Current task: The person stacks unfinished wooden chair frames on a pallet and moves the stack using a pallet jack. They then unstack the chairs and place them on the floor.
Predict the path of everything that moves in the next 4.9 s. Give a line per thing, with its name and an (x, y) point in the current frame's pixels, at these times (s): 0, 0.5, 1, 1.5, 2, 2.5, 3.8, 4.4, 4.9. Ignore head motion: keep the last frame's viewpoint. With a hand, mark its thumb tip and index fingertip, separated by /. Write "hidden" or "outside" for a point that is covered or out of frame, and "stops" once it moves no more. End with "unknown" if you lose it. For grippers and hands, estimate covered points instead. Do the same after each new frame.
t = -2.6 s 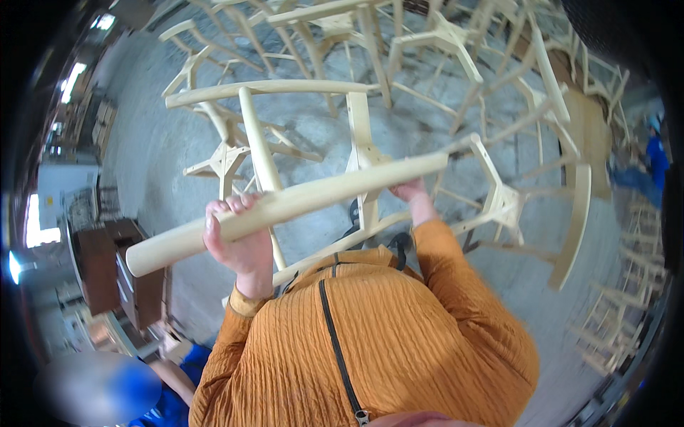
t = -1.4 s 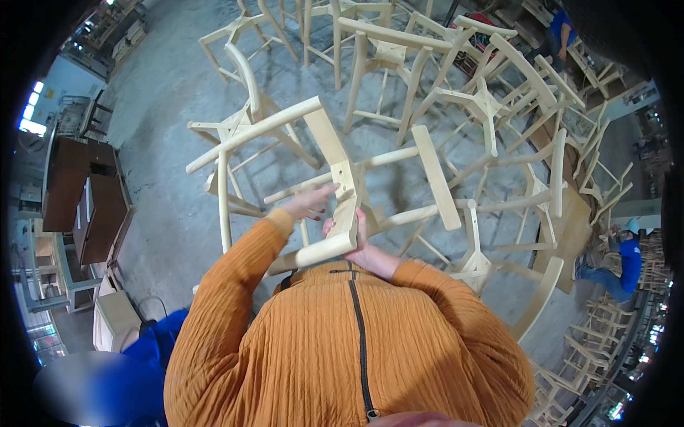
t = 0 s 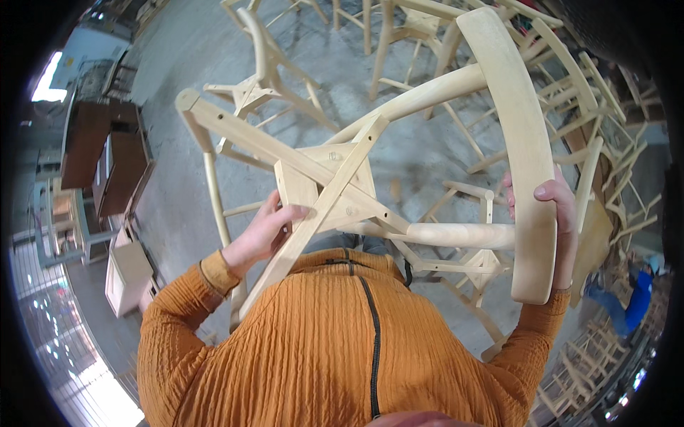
unfinished wooden chair frame: (337, 184) (341, 182) (405, 153) (415, 156) stops
unfinished wooden chair frame: (250, 96) (250, 96) (250, 96) (250, 96) (250, 96) (252, 92) (302, 24) hidden hidden
left hand: (303, 211)/(302, 192) (319, 178)/(329, 184) (368, 154)/(370, 150) (269, 212)/(268, 214) (225, 160)/(229, 165) (221, 142)/(221, 149) (272, 63)/(273, 64) (296, 214)/(300, 212) (352, 263)/(356, 255)
right hand: (537, 192)/(513, 156) (455, 171)/(445, 138) (482, 147)/(484, 122) (436, 93)/(437, 87) (281, 73)/(295, 65) (268, 68)/(274, 62) (307, 221)/(309, 223) (258, 282)/(261, 281) (321, 362)/(326, 361)

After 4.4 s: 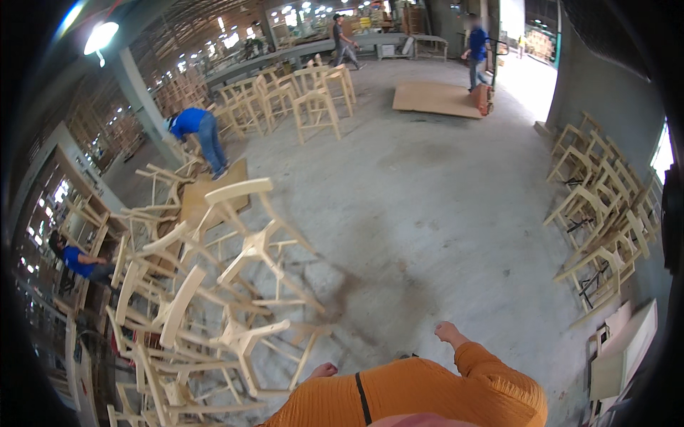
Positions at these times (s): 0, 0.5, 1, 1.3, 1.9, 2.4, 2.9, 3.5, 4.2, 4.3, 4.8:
unfinished wooden chair frame: (314, 104) (314, 104) (314, 104) (314, 104) (314, 104) (314, 104) (314, 104) (312, 99) (322, 96) (328, 96) (350, 101)
left hand: (335, 369)/(335, 368) (328, 306)/(324, 310) (336, 200)/(335, 204) (350, 176)/(349, 180) (354, 137)/(352, 140) (352, 114)/(350, 118) (342, 110)/(342, 113) (320, 94)/(321, 97) (351, 94)/(353, 96) (349, 93)/(350, 96) (337, 87)/(337, 94)
right hand: (431, 333)/(432, 331) (406, 229)/(405, 228) (427, 252)/(426, 256) (429, 201)/(431, 204) (414, 135)/(412, 138) (403, 112)/(401, 116) (346, 79)/(345, 80) (320, 72)/(318, 72) (332, 73)/(328, 75) (342, 73)/(338, 75) (367, 79)/(367, 82)

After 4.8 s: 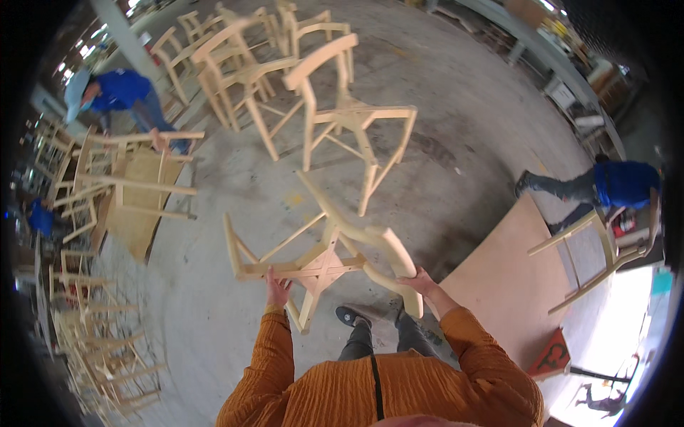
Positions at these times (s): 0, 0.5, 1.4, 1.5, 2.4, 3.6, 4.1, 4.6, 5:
unfinished wooden chair frame: (321, 267) (334, 274) (518, 344) (524, 351) (552, 353) stops
left hand: (267, 262)/(273, 262) (295, 247)/(297, 246) (564, 304)/(559, 306) (570, 314)/(564, 317) (498, 363)/(491, 363) (329, 357)/(326, 352) (257, 266)/(257, 264) (166, 149)/(162, 152) (173, 117)/(170, 122)
right hand: (396, 279)/(402, 269) (474, 270)/(467, 255) (585, 410)/(591, 397) (585, 414)/(592, 402) (594, 378)/(597, 373) (459, 307)/(459, 309) (368, 216)/(367, 218) (319, 200)/(318, 204) (305, 230)/(307, 231)

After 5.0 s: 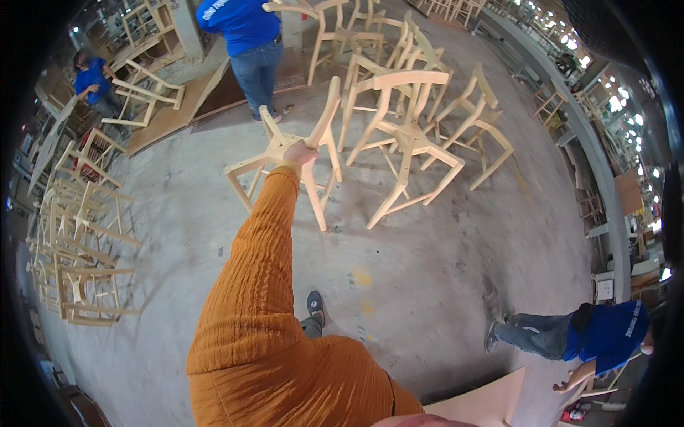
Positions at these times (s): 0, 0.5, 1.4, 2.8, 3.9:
unfinished wooden chair frame: (286, 151) (288, 187) (291, 288) outside outside
left hand: (320, 153)/(309, 148) (329, 237)/(323, 234) (357, 336)/(349, 327) outside outside
right hand: (380, 375)/(379, 372) (388, 381)/(389, 375) (343, 421)/(345, 415) unknown

